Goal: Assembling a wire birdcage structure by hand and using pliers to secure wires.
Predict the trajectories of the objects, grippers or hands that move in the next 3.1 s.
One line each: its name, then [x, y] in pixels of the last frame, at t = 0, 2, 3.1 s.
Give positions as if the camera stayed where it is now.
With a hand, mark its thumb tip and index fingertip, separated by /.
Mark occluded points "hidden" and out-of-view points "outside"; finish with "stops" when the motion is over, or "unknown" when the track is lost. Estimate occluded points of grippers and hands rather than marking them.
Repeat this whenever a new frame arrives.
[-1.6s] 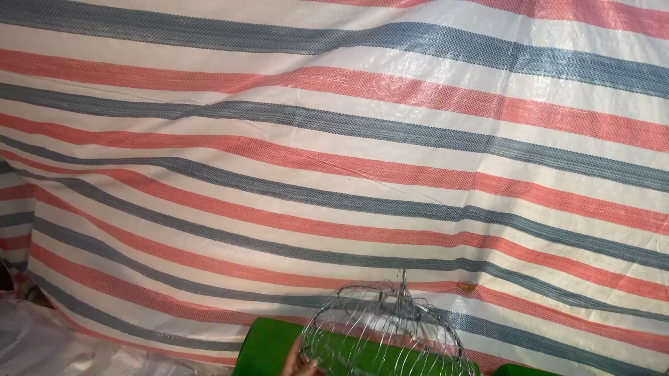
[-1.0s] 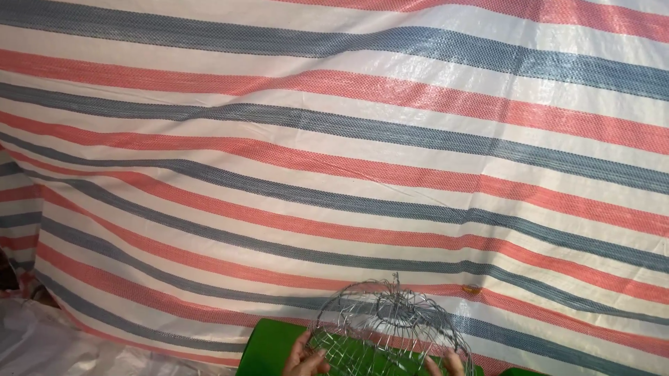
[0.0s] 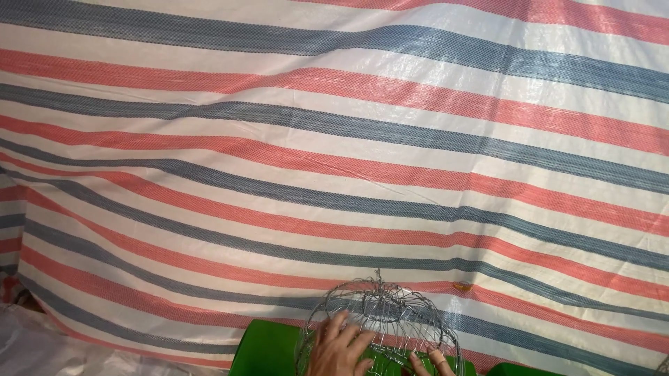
silver wire birdcage: [378, 339] [373, 347] [365, 337]
left hand: [374, 364]/[372, 330] [360, 375]/[354, 351] [315, 316]/[292, 296]
right hand: [410, 356]/[426, 345] outside/[418, 354] [429, 366]/[429, 349]

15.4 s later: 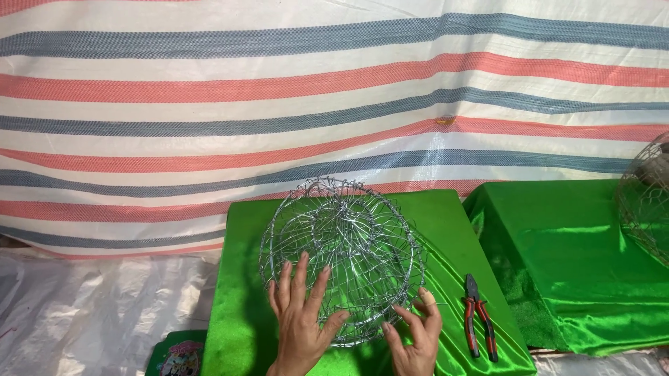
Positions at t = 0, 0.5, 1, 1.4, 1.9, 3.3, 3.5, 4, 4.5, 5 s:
silver wire birdcage: [342, 262] [342, 262] [337, 264] [339, 262] [339, 263] [345, 203] [345, 202] [347, 203] [341, 212] [338, 221]
left hand: [346, 314]/[324, 269] [298, 315]/[261, 276] [299, 318]/[265, 277] [300, 315]/[267, 276] [344, 332]/[296, 289] [328, 196]/[303, 159] [325, 197]/[300, 159] [320, 201]/[295, 163] [307, 211]/[280, 174] [304, 231]/[276, 192]
right hand: [385, 325]/[393, 310] [416, 304]/[425, 282] [408, 284]/[413, 267] [411, 282]/[414, 268] [413, 280]/[417, 264] [390, 256]/[413, 225] [367, 261]/[415, 223] [371, 259]/[411, 222] [378, 290]/[373, 282] [370, 291]/[375, 278]

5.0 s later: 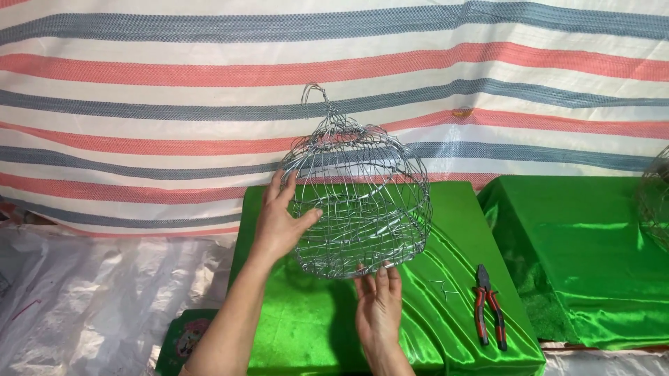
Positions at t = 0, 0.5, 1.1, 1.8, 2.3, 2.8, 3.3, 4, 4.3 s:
silver wire birdcage: [354, 201] [353, 208] [356, 228] [364, 236] stops
left hand: [321, 210]/[294, 172] [322, 225]/[295, 182] [339, 271]/[311, 226] [338, 286]/[310, 240] [355, 354]/[354, 336] [366, 341]/[364, 320] [368, 336]/[367, 316] [367, 336]/[371, 316] [359, 328]/[365, 307]
right hand: [382, 272]/[387, 261] [386, 276]/[385, 270] [395, 301]/[385, 295] [396, 330]/[389, 325] [373, 349]/[390, 323] [369, 344]/[394, 314] [373, 321]/[394, 324] [378, 319]/[389, 329] [397, 329]/[406, 313]

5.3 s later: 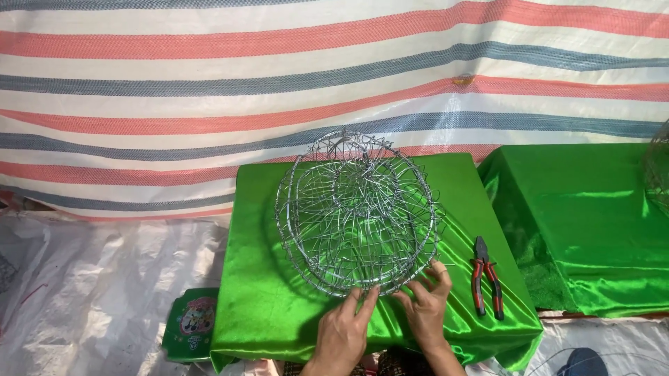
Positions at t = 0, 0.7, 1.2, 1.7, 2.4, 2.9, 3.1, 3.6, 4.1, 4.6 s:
silver wire birdcage: [359, 213] [353, 209] [354, 209] [354, 208] [332, 186] [330, 190] [331, 196] [334, 204] stops
left hand: [357, 312]/[373, 286] [357, 298]/[367, 270] [360, 301]/[365, 270] [360, 299]/[362, 267] [304, 243]/[288, 205] [303, 246]/[285, 209] [304, 256]/[287, 220] [315, 277]/[299, 248] [291, 283]/[271, 260] [307, 266]/[273, 226]
right hand: [392, 291]/[404, 287] [397, 292]/[392, 275] [397, 281]/[379, 279] [394, 282]/[380, 292] [401, 258]/[398, 251] [383, 252]/[385, 245] [387, 254]/[380, 260] [384, 264]/[392, 257] [405, 263]/[420, 240] [415, 228]/[413, 213]

